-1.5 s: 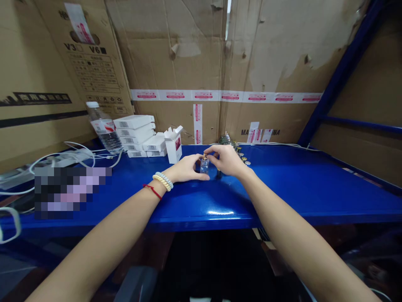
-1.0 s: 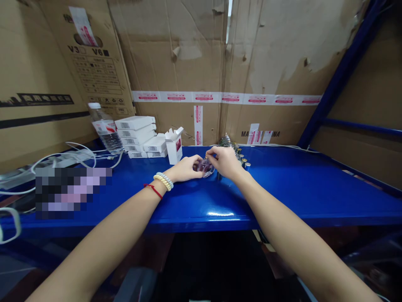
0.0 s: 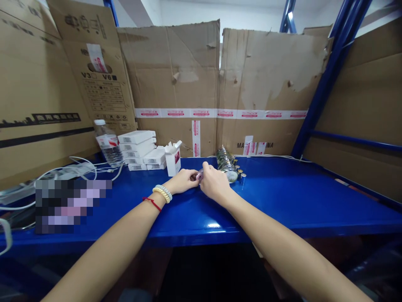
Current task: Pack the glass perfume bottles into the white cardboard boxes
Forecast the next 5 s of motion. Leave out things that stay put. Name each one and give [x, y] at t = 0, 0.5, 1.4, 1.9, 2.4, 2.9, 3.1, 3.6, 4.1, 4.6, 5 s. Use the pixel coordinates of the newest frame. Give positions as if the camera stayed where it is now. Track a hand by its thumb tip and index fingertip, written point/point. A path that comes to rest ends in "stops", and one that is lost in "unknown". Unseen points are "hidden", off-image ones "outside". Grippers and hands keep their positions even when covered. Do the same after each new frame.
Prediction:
pink glass perfume bottle: [199, 177] [201, 175] [206, 179] [206, 181] [205, 179] [204, 180] [204, 180] [204, 182] [206, 186] stops
gold perfume cap: hidden hidden [208, 164] [206, 167] [206, 167] [206, 168] [207, 168] [206, 170] [207, 174] stops
white perfume box with pink print: [173, 160] [173, 160] [173, 160] [173, 160] [173, 160] [175, 156] [173, 161] [180, 160] [187, 165] stops
left hand: [201, 181]/[200, 182] [195, 179]/[195, 177] [201, 183]/[202, 180] [201, 183]/[202, 177] [202, 184]/[201, 181] [179, 159]/[176, 157] [175, 156]/[158, 148] [177, 165]/[175, 159] [185, 165]/[181, 156] [186, 168]/[183, 159] [185, 168]/[183, 157]
right hand: [204, 175]/[204, 169] [219, 183]/[217, 183] [212, 166]/[209, 159] [211, 174]/[205, 163] [212, 176]/[204, 165] [210, 178]/[203, 167] [208, 178]/[203, 165] [203, 183]/[204, 162] [208, 185]/[205, 176] [210, 185]/[208, 179] [213, 182]/[209, 177]

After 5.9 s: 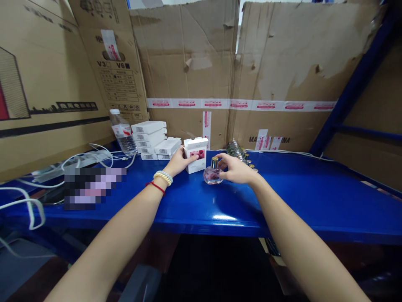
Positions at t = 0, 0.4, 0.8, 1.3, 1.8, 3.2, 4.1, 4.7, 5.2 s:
white perfume box with pink print: [197, 157] [197, 157] [196, 156] [196, 156] [194, 158] [197, 159] [201, 161] stops
left hand: [197, 157]/[192, 149] [193, 156]/[191, 144] [193, 155]/[181, 135] [192, 156]/[181, 137] [202, 161]/[188, 141] [200, 164]/[192, 142] [184, 140]/[185, 153] [199, 155]/[190, 151] [202, 159]/[197, 149]
right hand: [217, 176]/[213, 160] [218, 175]/[216, 167] [214, 178]/[218, 170] [221, 174]/[214, 162] [208, 172]/[212, 161] [212, 180]/[210, 171] [215, 176]/[209, 168] [213, 180]/[205, 169] [214, 181]/[206, 171]

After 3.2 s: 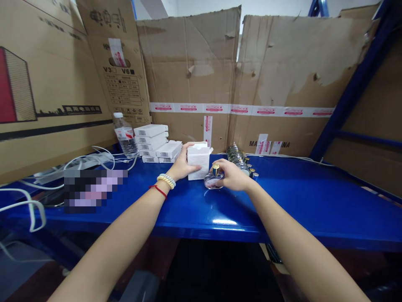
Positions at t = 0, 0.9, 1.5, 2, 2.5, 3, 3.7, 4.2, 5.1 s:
pink glass perfume bottle: [214, 180] [214, 176] [213, 181] [214, 182] [225, 158] [220, 156] hidden hidden hidden
gold perfume cap: [215, 169] [217, 167] [215, 169] [216, 169] [242, 145] [235, 145] [220, 159] hidden hidden
white perfume box with pink print: [199, 163] [202, 165] [203, 167] [203, 168] [206, 170] [214, 177] [204, 183] [203, 183] [208, 171]
left hand: [201, 167]/[194, 146] [186, 143]/[186, 156] [200, 158]/[191, 154] [204, 163]/[198, 153] [206, 170]/[203, 157] [214, 172]/[212, 156] [211, 164]/[207, 158] [210, 164]/[205, 161] [204, 163]/[199, 146]
right hand: [213, 184]/[211, 174] [215, 180]/[210, 171] [214, 183]/[207, 173] [215, 185]/[207, 175] [228, 162]/[229, 148] [222, 159]/[225, 147] [216, 165]/[218, 156] [213, 166]/[211, 168] [223, 155]/[226, 157]

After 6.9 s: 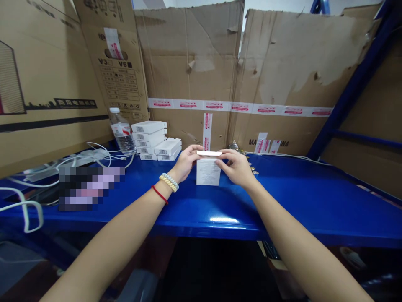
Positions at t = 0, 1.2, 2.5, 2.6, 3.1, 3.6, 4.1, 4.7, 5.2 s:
white perfume box with pink print: [209, 169] [208, 172] [266, 150] [267, 150] [270, 147] stops
left hand: [203, 157]/[202, 151] [203, 168]/[206, 153] [200, 176]/[203, 173] [201, 175]/[203, 173] [191, 157]/[189, 171] [191, 152]/[190, 154] [190, 156]/[191, 152] [145, 151]/[123, 151] [152, 152]/[131, 148]
right hand: [217, 160]/[216, 162] [212, 170]/[214, 165] [263, 150]/[272, 139] [264, 147]/[277, 136] [278, 145]/[267, 158] [268, 154]/[262, 156] [267, 158]/[267, 157] [261, 161]/[258, 159] [260, 161]/[256, 159]

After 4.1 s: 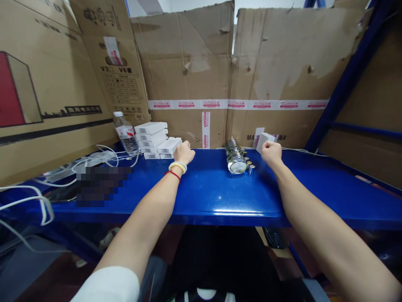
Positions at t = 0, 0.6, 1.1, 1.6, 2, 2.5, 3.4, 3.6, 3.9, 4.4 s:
left hand: [190, 153]/[191, 150] [148, 151]/[128, 151] [155, 152]/[135, 149] [162, 151]/[145, 148] [134, 153]/[117, 156] unknown
right hand: [263, 152]/[263, 151] [258, 155]/[254, 153] [257, 155]/[252, 154] [256, 157]/[251, 155] [254, 156]/[249, 155] [254, 157]/[249, 155] stops

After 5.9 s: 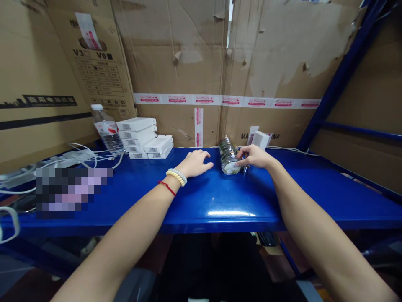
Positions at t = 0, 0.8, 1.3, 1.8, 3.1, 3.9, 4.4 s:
clear glass perfume bottle: [232, 168] [217, 169] [216, 169] [216, 171] [219, 170] [222, 169] [230, 168]
shiny metallic perfume cap: [245, 169] [244, 166] [229, 173] hidden [233, 170] [241, 173] [244, 170]
left hand: [212, 163]/[210, 157] [217, 170]/[214, 162] [213, 176]/[211, 167] [214, 177]/[211, 170] [215, 174]/[209, 172] [219, 174]/[211, 172] [227, 171]/[222, 164]
right hand: [235, 165]/[238, 160] [243, 168]/[255, 169] [229, 175]/[234, 175] [240, 177]/[244, 175] [235, 174]/[233, 171] [243, 176]/[240, 172] [243, 172]/[245, 169]

